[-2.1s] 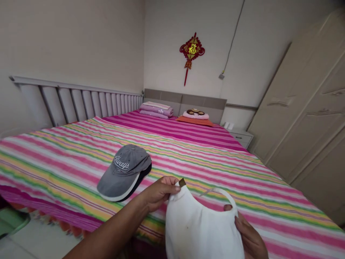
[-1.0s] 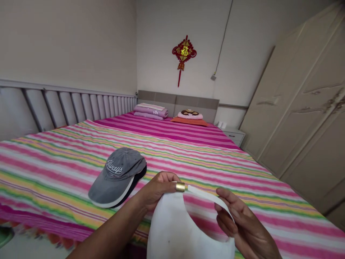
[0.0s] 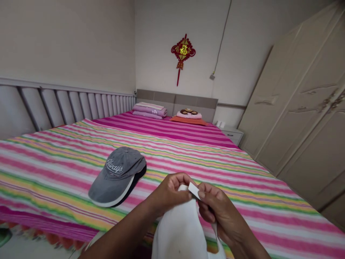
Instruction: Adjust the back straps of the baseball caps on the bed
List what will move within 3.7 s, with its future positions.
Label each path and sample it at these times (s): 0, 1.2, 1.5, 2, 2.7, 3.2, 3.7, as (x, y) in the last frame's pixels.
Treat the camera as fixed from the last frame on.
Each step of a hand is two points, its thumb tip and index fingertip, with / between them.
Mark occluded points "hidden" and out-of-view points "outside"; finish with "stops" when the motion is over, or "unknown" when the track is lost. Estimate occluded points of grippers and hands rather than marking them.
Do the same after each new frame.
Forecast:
white CK baseball cap: (181, 234) (191, 239) (191, 239) (193, 240) (193, 248) (206, 258) outside
left hand: (197, 196)/(194, 188) (197, 190)/(199, 188) (199, 192)/(199, 188) (203, 201)/(202, 193) (199, 207)/(199, 198) (209, 220)/(209, 206) (206, 212)/(208, 214)
right hand: (197, 189)/(203, 199) (215, 196)/(221, 210) (211, 196)/(217, 210) (206, 197)/(212, 212) (207, 203)/(207, 218) (213, 211)/(219, 222) (212, 215)/(217, 225)

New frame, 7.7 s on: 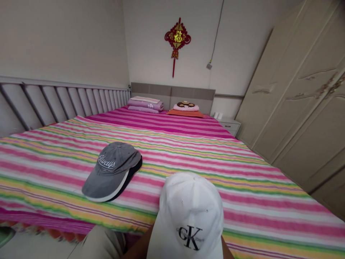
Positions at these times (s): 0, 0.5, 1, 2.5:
white CK baseball cap: hidden (198, 217) (191, 198) (261, 194)

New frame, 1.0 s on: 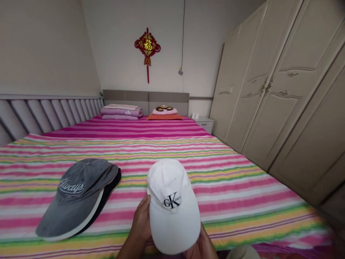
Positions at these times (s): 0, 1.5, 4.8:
white CK baseball cap: (172, 203) (235, 181) (228, 189)
gray Always baseball cap: (77, 194) (77, 194) (137, 191)
left hand: (156, 196)/(156, 195) (167, 208)/(169, 206) (117, 222)/(126, 200)
right hand: (200, 214)/(183, 215) (250, 199)/(252, 195) (174, 208)/(158, 218)

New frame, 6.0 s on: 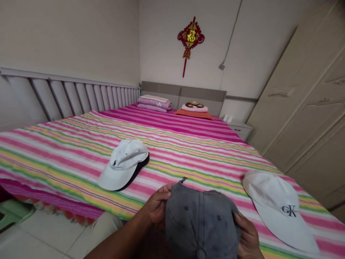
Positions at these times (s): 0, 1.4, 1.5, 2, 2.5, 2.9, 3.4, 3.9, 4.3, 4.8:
gray Always baseball cap: (202, 223) (183, 241) (182, 241) (185, 231) (188, 230) (189, 231) (190, 231) (188, 228) (190, 233) (195, 238)
left hand: (172, 197)/(177, 190) (193, 197)/(192, 196) (193, 198)/(192, 195) (191, 190)/(191, 186) (192, 193)/(192, 188) (191, 193)/(191, 188) (191, 199)/(189, 189) (190, 190)/(185, 193) (181, 195)/(176, 196) (199, 200)/(197, 200)
right hand: (231, 215)/(227, 213) (210, 192)/(207, 200) (206, 192)/(203, 198) (197, 193)/(192, 201) (198, 192)/(197, 199) (198, 194)/(200, 192) (196, 194)/(195, 189) (194, 198)/(190, 189) (199, 207)/(197, 204) (205, 194)/(206, 195)

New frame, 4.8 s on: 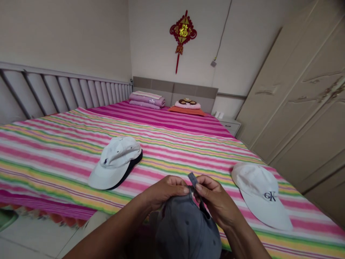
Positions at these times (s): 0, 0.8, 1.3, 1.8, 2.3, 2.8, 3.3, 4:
gray Always baseball cap: (187, 227) (184, 231) (184, 237) (185, 234) (184, 232) (184, 232) (177, 234) (182, 227)
left hand: (190, 191)/(188, 193) (188, 195)/(189, 194) (192, 197)/(189, 199) (190, 195)/(187, 193) (190, 193)/(188, 191) (192, 194)/(190, 195) (191, 190)/(187, 188) (184, 188)/(183, 186)
right hand: (196, 185)/(197, 187) (207, 181)/(203, 190) (203, 183)/(204, 190) (198, 184)/(199, 186) (192, 190)/(197, 193) (196, 186)/(196, 185) (188, 198)/(180, 197) (186, 201)/(187, 183)

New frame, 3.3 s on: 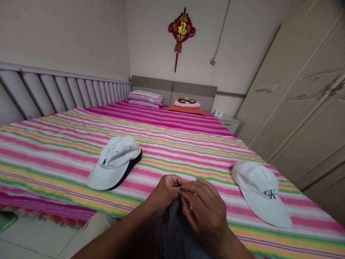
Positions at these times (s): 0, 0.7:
gray Always baseball cap: (177, 235) (182, 227)
left hand: (191, 190)/(186, 188) (183, 187)/(183, 186)
right hand: (187, 198)/(179, 197) (186, 201)/(187, 183)

